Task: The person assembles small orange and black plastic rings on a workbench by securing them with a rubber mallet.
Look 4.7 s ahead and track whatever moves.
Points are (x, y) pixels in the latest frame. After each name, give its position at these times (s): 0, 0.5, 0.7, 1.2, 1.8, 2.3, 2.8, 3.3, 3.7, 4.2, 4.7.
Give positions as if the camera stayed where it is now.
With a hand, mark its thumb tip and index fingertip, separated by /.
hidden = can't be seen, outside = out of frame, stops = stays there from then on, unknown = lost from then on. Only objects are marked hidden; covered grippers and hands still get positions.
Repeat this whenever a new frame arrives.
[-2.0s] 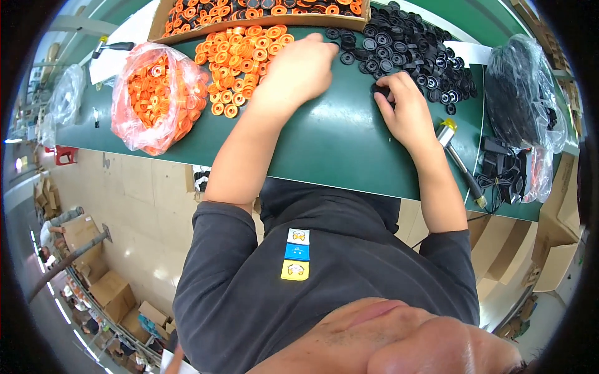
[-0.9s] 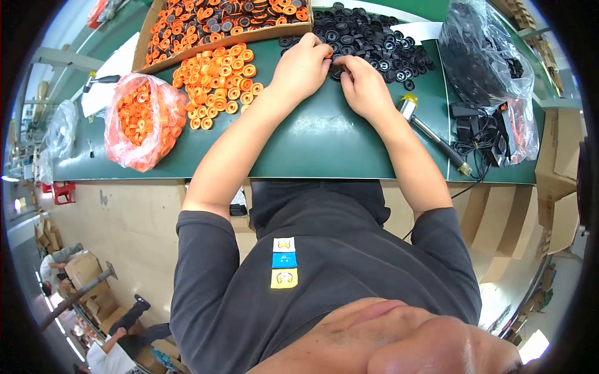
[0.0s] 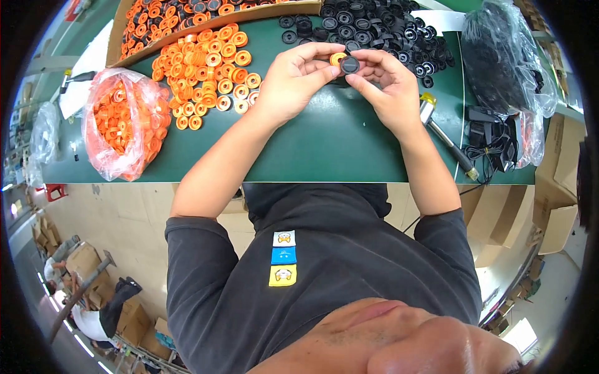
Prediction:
rubber mallet with yellow and black head: (440, 133) (440, 133) (440, 133) (440, 133) (440, 133) (440, 133) (440, 133) (440, 133) (440, 133) (438, 128) (405, 131)
orange plastic ring: (338, 60) (342, 66) (343, 66) (345, 70) (347, 71) (347, 73) (345, 71) (350, 66) (352, 89) (353, 114) (351, 116)
black plastic disc: (349, 65) (352, 66) (351, 67) (348, 71) (349, 72) (349, 73) (346, 72) (349, 69) (352, 91) (354, 114) (351, 114)
left hand: (338, 67)/(343, 49) (338, 74)/(344, 55) (338, 74)/(343, 55) (338, 79)/(345, 58) (340, 80)/(344, 58) (339, 80)/(342, 59) (340, 71)/(342, 57) (339, 72)/(347, 59) (345, 68)/(350, 57) (353, 109)/(358, 100) (346, 80)/(350, 71)
right hand: (348, 78)/(351, 54) (349, 79)/(353, 55) (348, 80)/(352, 57) (346, 83)/(352, 63) (346, 84)/(351, 64) (346, 84)/(350, 66) (342, 83)/(347, 61) (351, 77)/(349, 58) (354, 72)/(353, 60) (437, 135)/(441, 126) (409, 141)/(406, 129)

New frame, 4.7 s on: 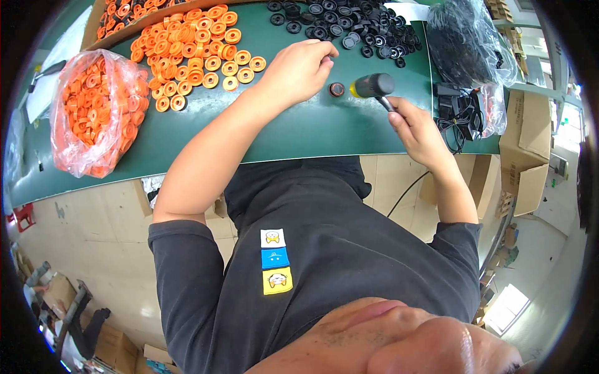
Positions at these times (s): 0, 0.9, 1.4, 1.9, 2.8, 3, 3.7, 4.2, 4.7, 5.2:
rubber mallet with yellow and black head: (387, 105) (369, 99) (373, 111) (380, 104) (409, 102) (414, 108) stops
orange plastic ring: (337, 91) (337, 91) (337, 91) (337, 91) (342, 84) (347, 78) (307, 21) (302, 20) hidden hidden
black plastic disc: (337, 89) (337, 89) (337, 89) (337, 89) (339, 86) (345, 81) (307, 24) (302, 22) hidden hidden
left hand: (330, 60)/(332, 53) (328, 56)/(330, 45) (326, 56)/(329, 44) (326, 56)/(328, 45) (333, 89)/(335, 81) (338, 85)/(340, 72) (306, 34)/(308, 14) (295, 23)/(302, 15) (227, 20)/(218, 12) (245, 18)/(241, 15)
right hand: (391, 114)/(385, 104) (373, 110)/(367, 94) (374, 122)/(369, 105) (380, 114)/(377, 97) (397, 89)/(399, 74) (377, 62)/(380, 46) (348, 52)/(350, 31) (338, 58)/(341, 31) (346, 49)/(344, 37) (355, 44)/(350, 30)

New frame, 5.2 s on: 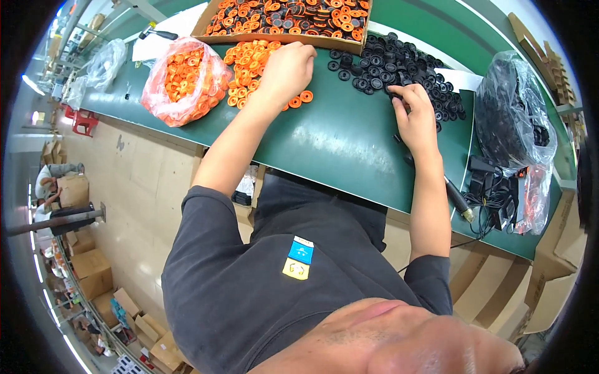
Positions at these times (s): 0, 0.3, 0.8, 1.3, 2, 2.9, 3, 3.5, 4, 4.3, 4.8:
orange plastic ring: hidden hidden (325, 77) (363, 104) (372, 104) (372, 108) (373, 108) (373, 108) (377, 101) (376, 103) (367, 126)
black plastic disc: (394, 93) (397, 98) (381, 106) (378, 103) (379, 104) (374, 108) (374, 108) (373, 108) (374, 104) (374, 105) (368, 125)
left hand: (311, 59)/(310, 56) (309, 73)/(307, 65) (325, 80)/(330, 74) (363, 104)/(365, 98) (368, 111)/(376, 97) (366, 114)/(375, 100) (366, 114)/(375, 100) (366, 112)/(374, 98) (367, 107)/(375, 93) (366, 108)/(375, 98) (367, 123)/(372, 119)
right hand: (395, 100)/(392, 87) (396, 107)/(395, 89) (379, 116)/(382, 97) (376, 116)/(379, 93) (376, 116)/(381, 96) (374, 119)/(378, 98) (374, 119)/(378, 98) (372, 119)/(376, 100) (373, 114)/(378, 96) (373, 115)/(376, 102) (402, 117)/(408, 103)

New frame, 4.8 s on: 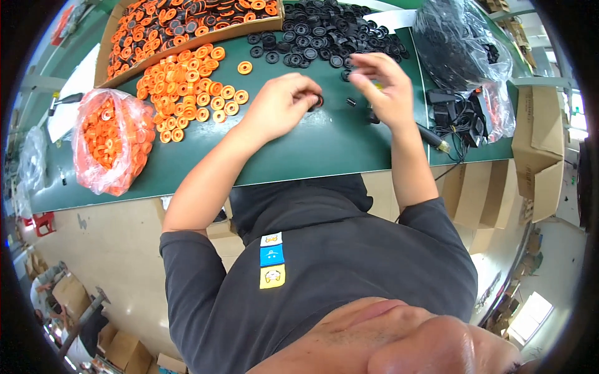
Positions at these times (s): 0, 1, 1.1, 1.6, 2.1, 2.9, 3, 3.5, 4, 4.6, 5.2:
rubber mallet with yellow and black head: (412, 123) (356, 122) (362, 121) (350, 121) (360, 130) (358, 122) (353, 121) (397, 121) (405, 125) stops
orange plastic ring: (316, 101) (323, 115) (323, 115) (323, 115) (323, 115) (324, 113) (322, 112) (321, 113) (309, 93) hidden hidden
black plastic disc: (316, 100) (323, 114) (323, 114) (323, 114) (323, 114) (325, 111) (322, 111) (321, 112) (308, 95) hidden hidden
orange plastic ring: (244, 67) (244, 67) (244, 67) (244, 67) (244, 67) (244, 67) (244, 67) (244, 67) (244, 67) (244, 67) (312, 64)
left hand: (315, 98)/(318, 92) (307, 86)/(306, 81) (306, 85)/(305, 81) (305, 85)/(303, 80) (303, 84)/(302, 79) (321, 116)/(320, 95) (324, 115)/(321, 92) (319, 116)/(321, 104) (307, 101)/(309, 91) (235, 38)/(227, 32) (314, 66)/(312, 59)
right hand: (351, 80)/(353, 64) (366, 136)/(364, 125) (368, 137)/(365, 124) (360, 135)/(357, 119) (365, 142)/(360, 125) (359, 135)/(357, 121) (358, 132)/(355, 119) (398, 126)/(398, 115) (341, 79)/(341, 57) (333, 81)/(329, 66) (332, 79)/(328, 67)

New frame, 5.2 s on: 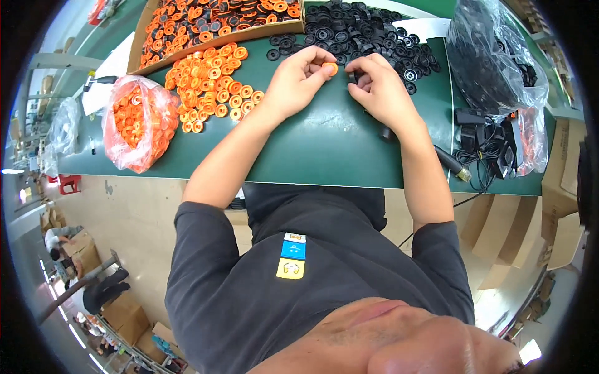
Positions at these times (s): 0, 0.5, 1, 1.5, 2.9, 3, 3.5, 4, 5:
rubber mallet with yellow and black head: (426, 145) (426, 145) (426, 145) (426, 145) (426, 145) (426, 145) (426, 145) (426, 145) (407, 133)
orange plastic ring: (329, 68) (335, 72) (339, 72) (340, 74) (337, 79) (338, 79) (342, 72) (343, 72) (338, 115)
black plastic disc: (353, 77) (356, 69) (354, 74) (349, 76) (339, 81) (340, 81) (340, 77) (341, 76) (338, 113)
left hand: (333, 70)/(334, 62) (338, 81)/(340, 64) (341, 84)/(347, 66) (337, 83)/(344, 66) (332, 85)/(337, 67) (332, 84)/(337, 67) (332, 79)/(338, 64) (333, 82)/(338, 68) (341, 92)/(346, 88)
right hand: (353, 84)/(349, 72) (351, 80)/(351, 60) (351, 84)/(350, 62) (350, 86)/(344, 64) (341, 89)/(340, 70) (341, 90)/(339, 70) (337, 86)/(339, 63) (341, 87)/(340, 73) (412, 145)/(419, 138)

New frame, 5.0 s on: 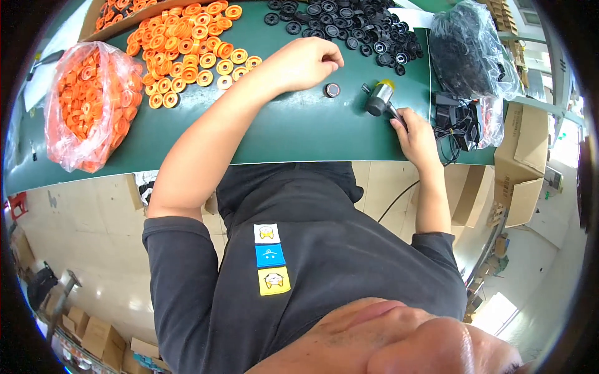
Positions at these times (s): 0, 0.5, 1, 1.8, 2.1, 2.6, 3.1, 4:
rubber mallet with yellow and black head: (393, 111) (367, 104) (372, 95) (368, 111) (367, 104) (393, 103) (406, 111) (406, 111)
orange plastic ring: (331, 91) (331, 91) (331, 91) (331, 91) (331, 91) (326, 91) outside hidden
black plastic disc: (332, 89) (332, 89) (332, 89) (332, 89) (332, 89) (328, 90) outside hidden
left hand: (335, 68)/(337, 64) (338, 62)/(339, 60) (336, 58)/(339, 56) (330, 55)/(337, 54) (329, 56)/(336, 55) (326, 96)/(326, 82) outside (283, 40)/(282, 30)
right hand: (393, 121)/(398, 115) (369, 114)/(369, 106) (369, 108)/(369, 98) (368, 121)/(366, 110) (365, 114)/(365, 107) (389, 109)/(393, 99) (316, 62)/(315, 39) (340, 44)/(340, 30)

